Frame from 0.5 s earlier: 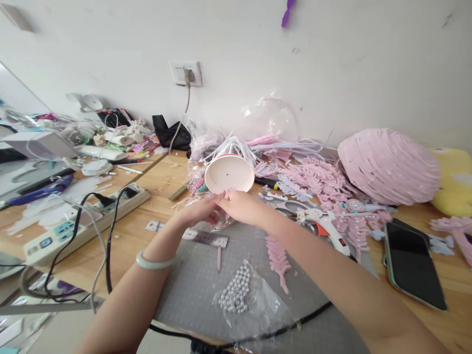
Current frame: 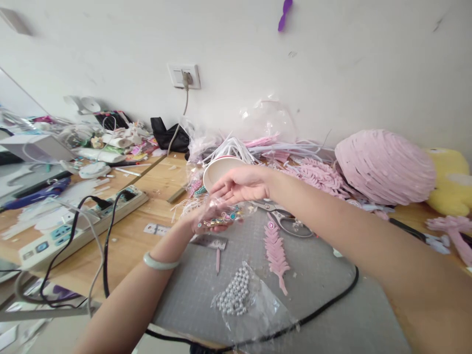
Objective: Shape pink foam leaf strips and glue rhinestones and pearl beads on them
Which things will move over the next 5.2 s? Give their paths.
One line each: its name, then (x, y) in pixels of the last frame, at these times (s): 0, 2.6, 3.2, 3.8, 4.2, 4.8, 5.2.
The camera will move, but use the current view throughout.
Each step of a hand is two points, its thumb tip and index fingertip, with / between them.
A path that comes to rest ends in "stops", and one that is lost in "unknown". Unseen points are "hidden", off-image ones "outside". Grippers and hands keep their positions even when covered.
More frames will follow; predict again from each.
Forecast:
clear bag of colorful rhinestones: (220, 216) (231, 214) (236, 214) (234, 221) (230, 222) (232, 218) (232, 218)
right hand: (224, 192)/(205, 198) (222, 211)/(224, 212) unknown

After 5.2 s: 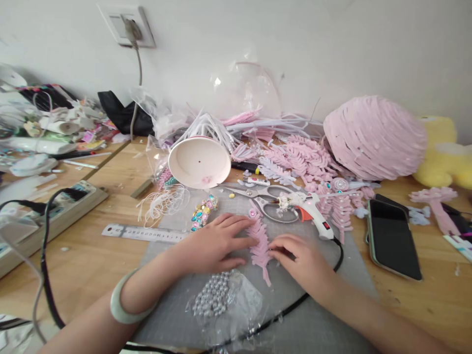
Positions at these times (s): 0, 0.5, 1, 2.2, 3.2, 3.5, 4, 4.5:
pink foam leaf strip: (259, 244) (262, 247) (265, 255) (264, 261) (264, 259) (263, 259) (264, 260) (260, 254)
left hand: (244, 262)/(259, 245) (249, 279)/(265, 251) (249, 278)/(264, 253) (249, 263)/(259, 254) (246, 247)/(257, 240) (246, 239)/(251, 235) (248, 242)/(252, 241) (248, 250)/(250, 253)
right hand: (271, 251)/(266, 252) (276, 241)/(268, 244) (255, 229)/(250, 229) (261, 244)/(253, 235) (263, 246)/(254, 238) (264, 247)/(253, 238) (264, 249)/(253, 244) (263, 262)/(250, 257)

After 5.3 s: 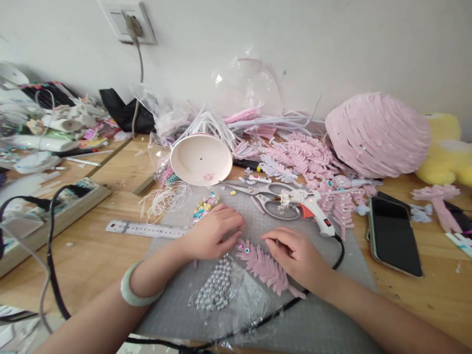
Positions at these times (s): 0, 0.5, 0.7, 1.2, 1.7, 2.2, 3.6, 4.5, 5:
pink foam leaf strip: (265, 266) (252, 259) (249, 259) (247, 259) (261, 264) stops
white hot glue gun: (310, 206) (310, 206) (310, 206) (310, 206) (310, 205) (327, 197) (288, 228) (291, 225) (304, 205)
small blue rhinestone: (247, 250) hidden hidden hidden (244, 248) (232, 212) hidden hidden (245, 233)
left hand: (239, 233)/(239, 238) (239, 235)/(233, 242) (241, 237)/(235, 243) (246, 249)/(245, 251) (245, 249)/(244, 249) (227, 219)/(229, 219) (240, 218)/(238, 224) (239, 218)/(238, 224) (240, 236)/(245, 234)
right hand: (267, 243)/(258, 243) (250, 267)/(246, 256) (248, 273)/(247, 257) (251, 267)/(248, 259) (315, 220)/(328, 222) (324, 209)/(322, 212) (299, 240)/(295, 228) (301, 240)/(301, 231) (302, 217)/(310, 217)

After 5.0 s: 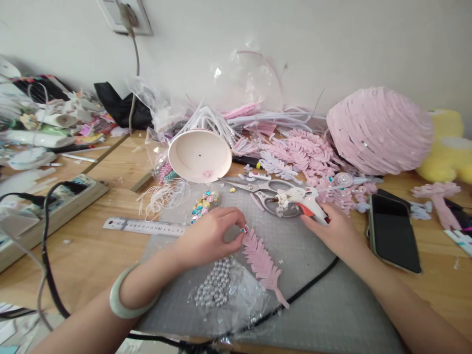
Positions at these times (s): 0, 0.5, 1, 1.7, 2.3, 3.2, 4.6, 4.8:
pink foam leaf strip: (262, 263) (263, 263) (257, 256) (257, 255) (257, 255) (256, 255) (258, 255) (260, 258)
left hand: (239, 233)/(244, 231) (245, 238)/(248, 239) (245, 240)/(245, 241) (245, 238)/(245, 239) (243, 238)/(243, 240) (240, 244)/(247, 243) (243, 254)/(240, 249) (241, 251)/(238, 249)
right hand: (302, 214)/(310, 214) (289, 241)/(284, 231) (263, 292)/(257, 278) (262, 292)/(257, 281) (262, 292)/(257, 281) (262, 292)/(256, 280) (266, 301)/(263, 288) (254, 321)/(250, 311)

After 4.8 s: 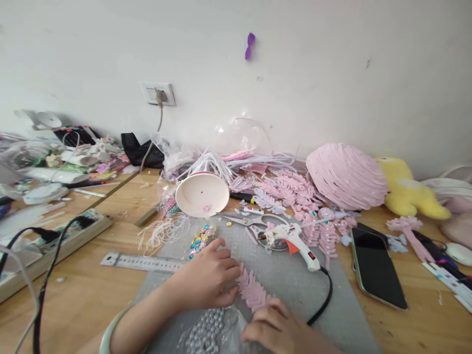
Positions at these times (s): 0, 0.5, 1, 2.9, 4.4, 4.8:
pink foam leaf strip: (253, 291) (257, 293) (264, 267) stops
clear bag of pearl beads: (213, 331) (212, 333) (259, 316) (229, 311) (244, 329) (244, 314)
left hand: (235, 286)/(232, 284) (239, 284)/(243, 283) (273, 343)/(245, 317) (235, 270)/(223, 292) (256, 290)/(260, 286) (244, 277)/(246, 276)
right hand: outside outside (265, 302)/(261, 302) (222, 304)/(216, 325) (257, 285)/(260, 293) (296, 245)/(290, 252)

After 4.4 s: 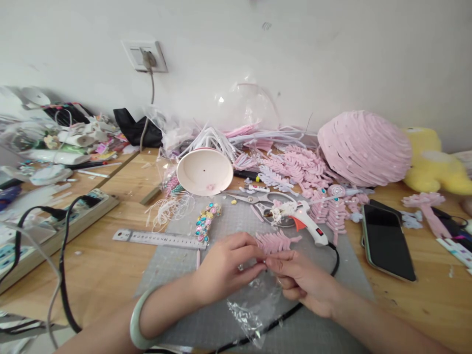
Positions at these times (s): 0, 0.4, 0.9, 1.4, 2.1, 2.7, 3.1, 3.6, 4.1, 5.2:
pink foam leaf strip: (274, 242) (274, 242) (272, 240) (269, 239) (259, 241) (259, 241) (270, 239) stops
white hot glue gun: (301, 217) (301, 217) (300, 212) (320, 208) (295, 240) (296, 238) (309, 215) (298, 212) stops
clear bag of pearl beads: (252, 300) (251, 289) stops
single white pearl bead: hidden hidden hidden hidden hidden hidden hidden (317, 235) (292, 246) (282, 248)
left hand: (264, 264)/(267, 261) (251, 252)/(253, 251) (249, 255)/(250, 255) (247, 271)/(238, 274) (248, 269)/(240, 273) (246, 265)/(240, 268) (245, 267)/(240, 269) stops
right hand: (264, 261)/(268, 267) (306, 223)/(298, 229) (307, 225)/(313, 237) (311, 228)/(319, 231) (307, 251)/(303, 248) (306, 250)/(301, 246) (304, 224)/(309, 238) (317, 229)/(309, 217) (290, 240)/(291, 248) (281, 248)/(280, 248)

